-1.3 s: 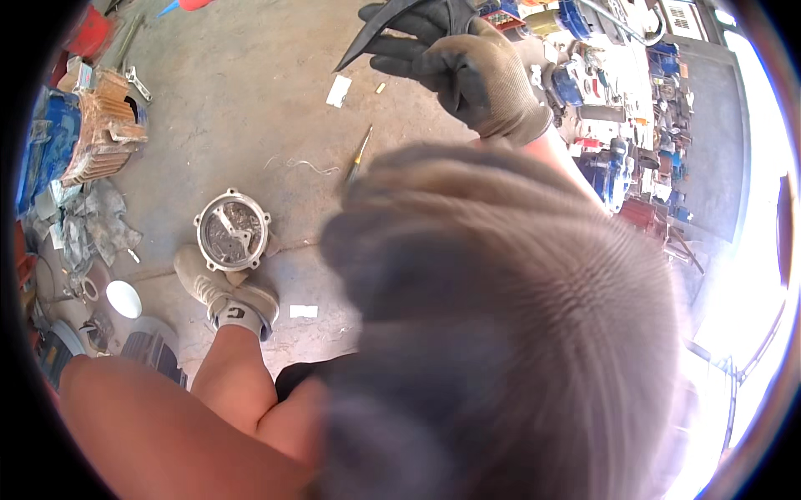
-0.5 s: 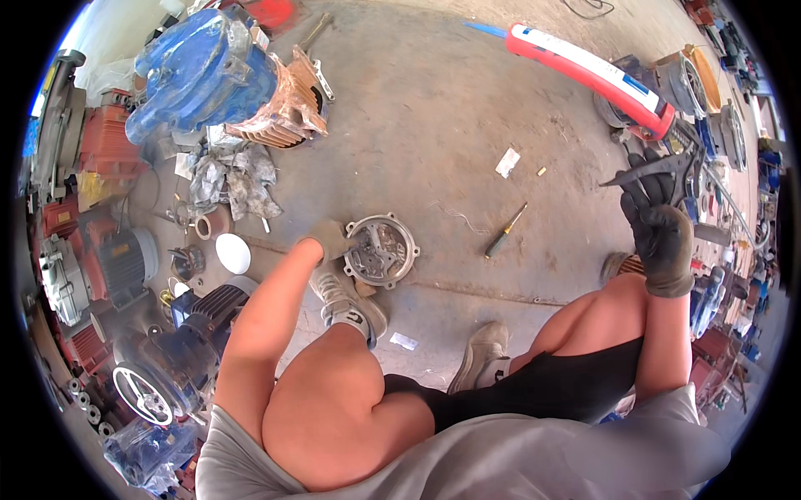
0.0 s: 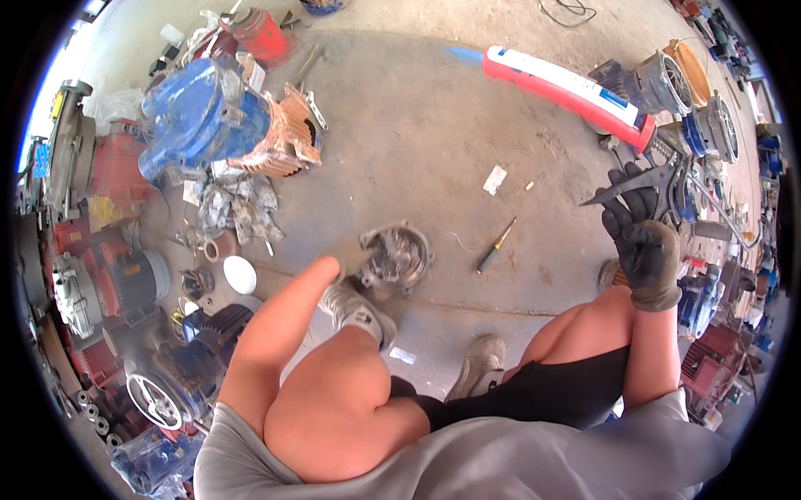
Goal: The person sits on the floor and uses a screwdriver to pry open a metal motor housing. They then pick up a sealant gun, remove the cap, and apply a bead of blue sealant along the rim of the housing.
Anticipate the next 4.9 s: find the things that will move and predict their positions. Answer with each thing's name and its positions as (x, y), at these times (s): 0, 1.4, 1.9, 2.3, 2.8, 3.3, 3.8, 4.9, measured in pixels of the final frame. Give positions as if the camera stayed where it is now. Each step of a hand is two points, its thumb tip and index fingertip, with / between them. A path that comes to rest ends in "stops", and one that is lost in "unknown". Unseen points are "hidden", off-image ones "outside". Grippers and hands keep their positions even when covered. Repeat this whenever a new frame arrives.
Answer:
round metal housing cover: (396, 256) (397, 201) (392, 213) stops
red sealant gun with cartridge: (609, 112) (537, 193) (514, 209) (509, 223) (481, 277) (459, 280) (456, 277) (450, 270)
left hand: (379, 249)/(372, 246) (378, 217)/(364, 223) (375, 239)/(367, 233) (357, 237)/(344, 230) (482, 295)/(506, 264) (459, 285)/(474, 271) (453, 283)/(468, 271) (446, 277)/(467, 261)
right hand: (638, 234)/(628, 166) (570, 303)/(561, 239) (559, 312)/(543, 250) (555, 323)/(541, 262) (542, 354)/(526, 318) (490, 356)/(481, 324) (484, 343)/(483, 325) (483, 338)/(473, 316)

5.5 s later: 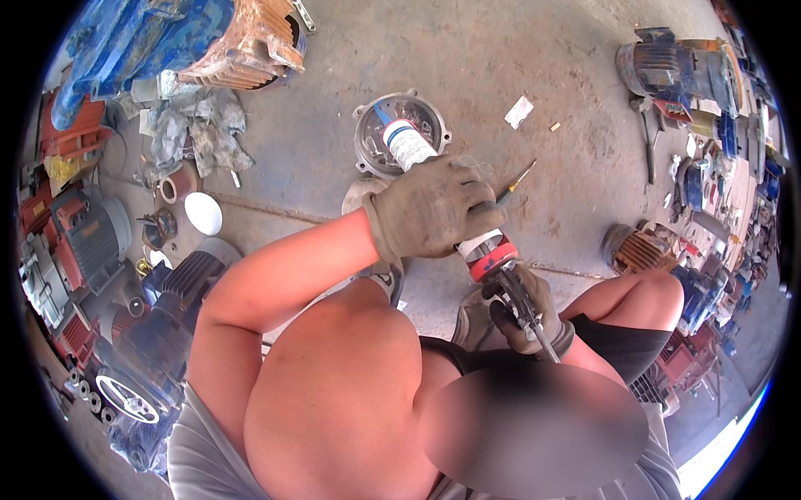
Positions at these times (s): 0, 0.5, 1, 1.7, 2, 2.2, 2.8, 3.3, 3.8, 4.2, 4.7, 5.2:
red sealant gun with cartridge: (471, 225) (465, 232) (468, 239) (494, 242) (512, 226) (522, 213) (543, 194) (542, 181) (530, 174) (530, 198) (526, 194) (517, 184)
left hand: (455, 236)/(497, 216) (458, 240)/(486, 224) (456, 247)/(483, 228) (498, 254)/(507, 229) (519, 244)/(524, 212) (526, 234)/(530, 199) (550, 210)/(549, 178) (552, 194)/(556, 156) (548, 194)/(553, 151) (548, 219)/(553, 174) (524, 201)/(543, 175) (515, 191)/(533, 162)
right hand: (501, 309)/(495, 289) (499, 314)/(490, 296) (501, 321)/(491, 302) (527, 317)/(516, 289) (552, 305)/(543, 258) (568, 296)/(559, 242) (601, 274)/(593, 241) (611, 260)/(602, 229) (650, 255)/(595, 225) (615, 307)/(581, 259) (570, 293)/(554, 248) (570, 275)/(546, 228)

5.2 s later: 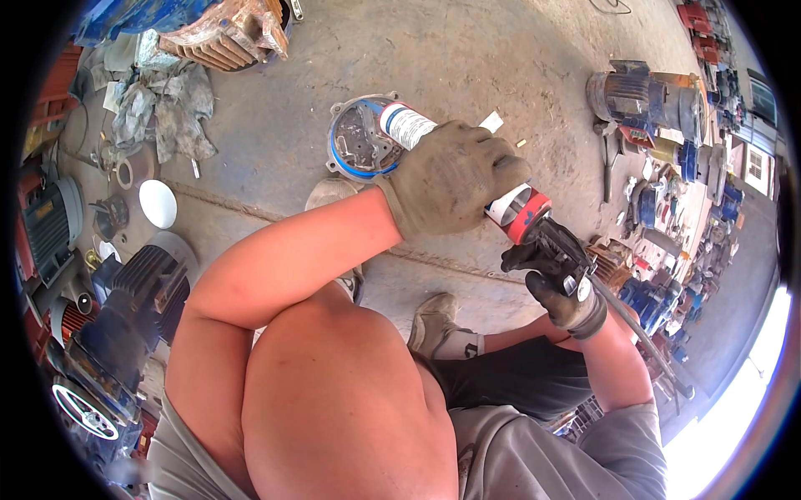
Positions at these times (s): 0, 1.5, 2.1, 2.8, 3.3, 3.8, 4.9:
red sealant gun with cartridge: (494, 195) (507, 219) (503, 232) (502, 227) (500, 217) (514, 206) (514, 218)
left hand: (492, 201)/(514, 175) (500, 227)/(522, 206) (496, 243)/(522, 211) (501, 249)/(514, 206) (507, 237)/(514, 191) (515, 221)/(524, 177) (510, 230)/(533, 201)
right hand: (540, 283)/(519, 238) (532, 312)/(530, 283) (527, 333)/(531, 304) (535, 329)/(535, 312) (544, 322)/(547, 308) (557, 317)/(557, 302) (538, 343)/(528, 295)

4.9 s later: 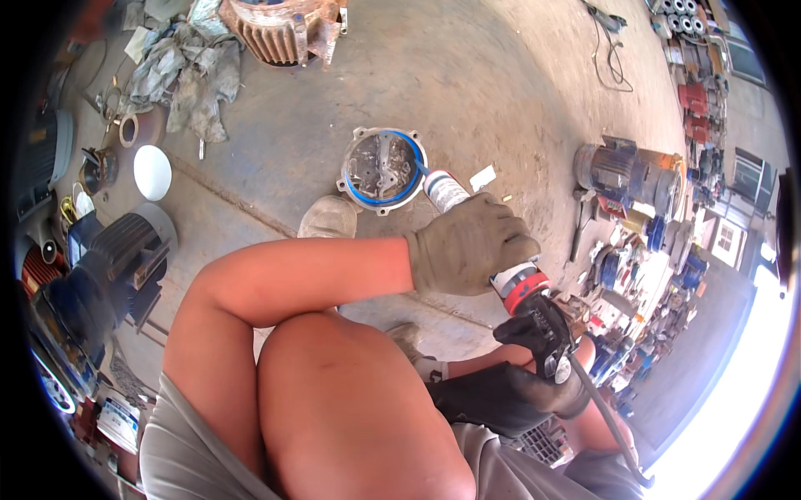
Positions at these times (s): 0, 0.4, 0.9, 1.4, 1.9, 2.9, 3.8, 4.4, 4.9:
red sealant gun with cartridge: (506, 265) (479, 271) (474, 261) (476, 262) (477, 270) (478, 283) (481, 291) (479, 295) (481, 299)
left hand: (500, 275)/(525, 254) (480, 268)/(489, 260) (471, 258)/(482, 251) (476, 260)/(480, 253) (465, 274)/(490, 260) (467, 288)/(489, 273) (479, 297)/(492, 282) (464, 298)/(493, 284) (478, 304)/(490, 287)
right hand: (512, 373)/(508, 331) (480, 352)/(477, 313) (476, 342)/(476, 305) (480, 342)/(477, 309) (482, 349)/(479, 316) (487, 362)/(481, 324) (488, 364)/(481, 342) (489, 369)/(485, 340) (492, 370)/(490, 343)

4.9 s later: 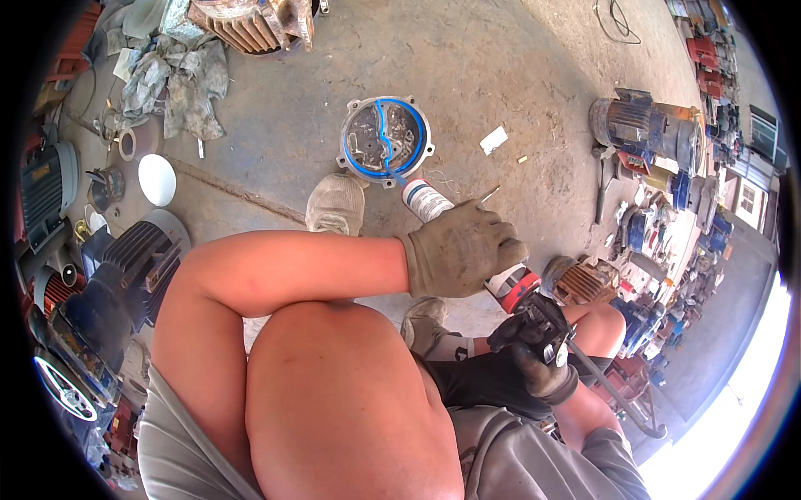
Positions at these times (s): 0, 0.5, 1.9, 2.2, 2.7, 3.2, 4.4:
red sealant gun with cartridge: (497, 267) (503, 264) (494, 226) (494, 229) (494, 233) (494, 241) (501, 254)
left hand: (494, 274)/(506, 254) (491, 274)/(513, 246) (481, 225)/(505, 214) (481, 229)/(506, 217) (480, 237)/(505, 221) (479, 245)/(508, 228) (496, 259)/(505, 243)
right hand: (514, 345)/(510, 316) (577, 355)/(520, 298) (500, 301)/(491, 281) (501, 303)/(492, 288) (506, 306)/(494, 293) (507, 314)/(499, 298) (517, 322)/(507, 301)

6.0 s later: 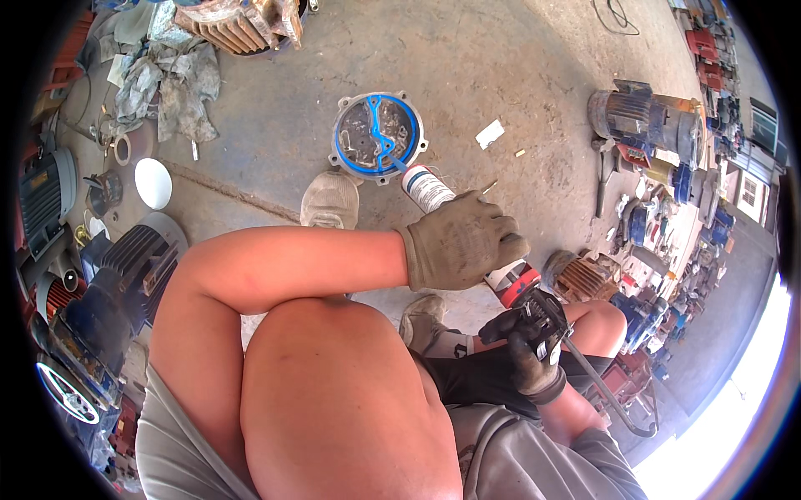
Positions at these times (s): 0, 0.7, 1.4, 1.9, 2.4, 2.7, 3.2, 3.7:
red sealant gun with cartridge: (497, 260) (500, 264) (492, 265) (478, 233) hidden (95, 174) (128, 117) (175, 113)
left hand: (481, 266)/(516, 247) (495, 268)/(509, 252) (488, 266)/(508, 245) (471, 248)/(485, 216) unknown
right hand: (515, 335)/(510, 302) (553, 365)/(529, 303) (605, 330)/(577, 325) (612, 309)/(586, 282) (570, 255)/(557, 241) (558, 251)/(546, 239) (543, 254)/(535, 239) (547, 261)/(540, 249)

